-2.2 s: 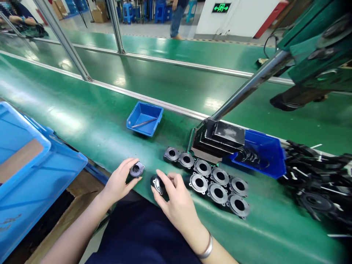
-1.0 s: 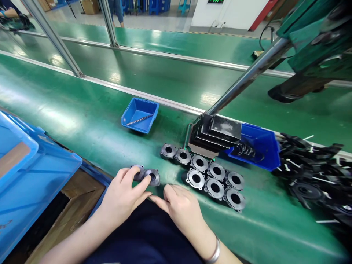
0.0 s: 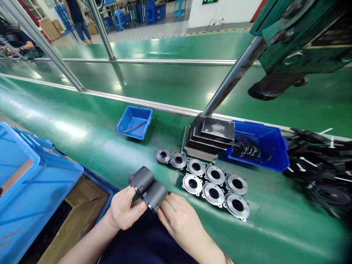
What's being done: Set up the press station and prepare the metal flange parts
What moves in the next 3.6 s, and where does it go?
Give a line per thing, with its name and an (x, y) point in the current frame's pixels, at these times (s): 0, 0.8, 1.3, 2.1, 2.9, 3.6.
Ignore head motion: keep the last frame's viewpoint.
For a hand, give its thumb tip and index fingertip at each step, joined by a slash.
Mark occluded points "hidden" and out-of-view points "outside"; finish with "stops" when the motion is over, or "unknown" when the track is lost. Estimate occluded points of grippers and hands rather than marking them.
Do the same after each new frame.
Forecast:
black cylindrical metal flange housing: (141, 180) (153, 174) (161, 170) hidden (156, 173) hidden
black cylindrical metal flange housing: (155, 195) (166, 185) (177, 178) (173, 181) stops
metal tweezers: (135, 128) (135, 128) (135, 128) (135, 128) (172, 166) (233, 229)
left hand: (139, 199)/(145, 189) (150, 187)/(161, 184) (160, 181)/(169, 169) (184, 197)/(189, 162) (132, 122)/(131, 125) (183, 189)/(181, 166)
right hand: (159, 207)/(161, 213) (168, 221)/(174, 230) (235, 257)/outside (201, 203)/(200, 172) (245, 219)/(237, 210) (241, 218)/(230, 199)

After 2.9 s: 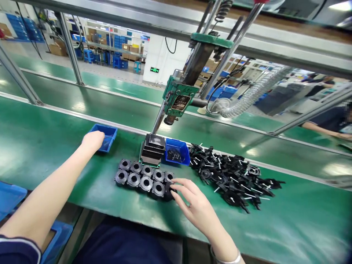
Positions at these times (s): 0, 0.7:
metal tweezers: (134, 171) (171, 205)
left hand: (101, 139)/(99, 142) (140, 181)/(139, 166)
right hand: (174, 193)/(171, 189) (171, 191)/(164, 178)

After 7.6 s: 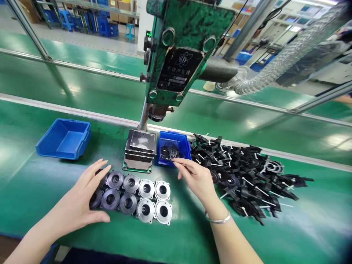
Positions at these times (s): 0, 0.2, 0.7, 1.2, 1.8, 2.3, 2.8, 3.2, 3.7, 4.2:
metal tweezers: (182, 163) (187, 161) (194, 162) (187, 158) (135, 182) (117, 178) (118, 183) (123, 190) (201, 161) (194, 143)
left hand: (110, 214)/(109, 168) (113, 212)/(113, 168) (98, 215)/(97, 166) (97, 213)/(96, 168) (97, 223)/(95, 170) (99, 221)/(96, 180) (100, 215)/(96, 182) (100, 213)/(95, 181) (95, 205)/(91, 176) (82, 179)/(87, 158)
right hand: (177, 164)/(173, 160) (180, 160)/(177, 172) (191, 160)/(188, 157) (180, 153)/(179, 156) (132, 184)/(128, 184) (113, 178)/(113, 186) (116, 183)/(106, 179) (118, 189)/(109, 187) (189, 161)/(186, 157) (189, 140)/(185, 147)

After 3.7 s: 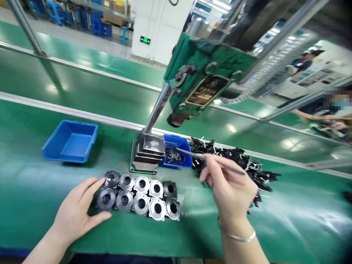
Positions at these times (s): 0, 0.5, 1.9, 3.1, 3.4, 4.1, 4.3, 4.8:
metal tweezers: (212, 161) (197, 145) (197, 145) (197, 154) (200, 154) (198, 158) (201, 157) (203, 182)
left hand: (107, 208)/(102, 179) (97, 182)/(101, 161) (90, 179)/(98, 166) (93, 178)/(100, 167) (93, 177)/(101, 168) (93, 178)/(101, 169) (94, 178)/(102, 169) (100, 190)/(104, 168)
right hand: (201, 161)/(197, 158) (193, 143)/(188, 148) (190, 145)/(187, 152) (193, 154)/(189, 153) (197, 152)/(193, 159) (194, 158)/(190, 156) (200, 156)/(194, 157) (198, 179)/(195, 178)

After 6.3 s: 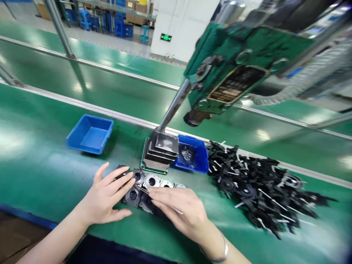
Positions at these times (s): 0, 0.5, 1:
metal tweezers: (161, 202) (213, 171) (223, 174)
left hand: (131, 211)/(137, 182) (130, 203)/(137, 178) (130, 200)/(136, 173)
right hand: (163, 201)/(155, 199) (208, 170)/(204, 164) (219, 175)/(215, 170)

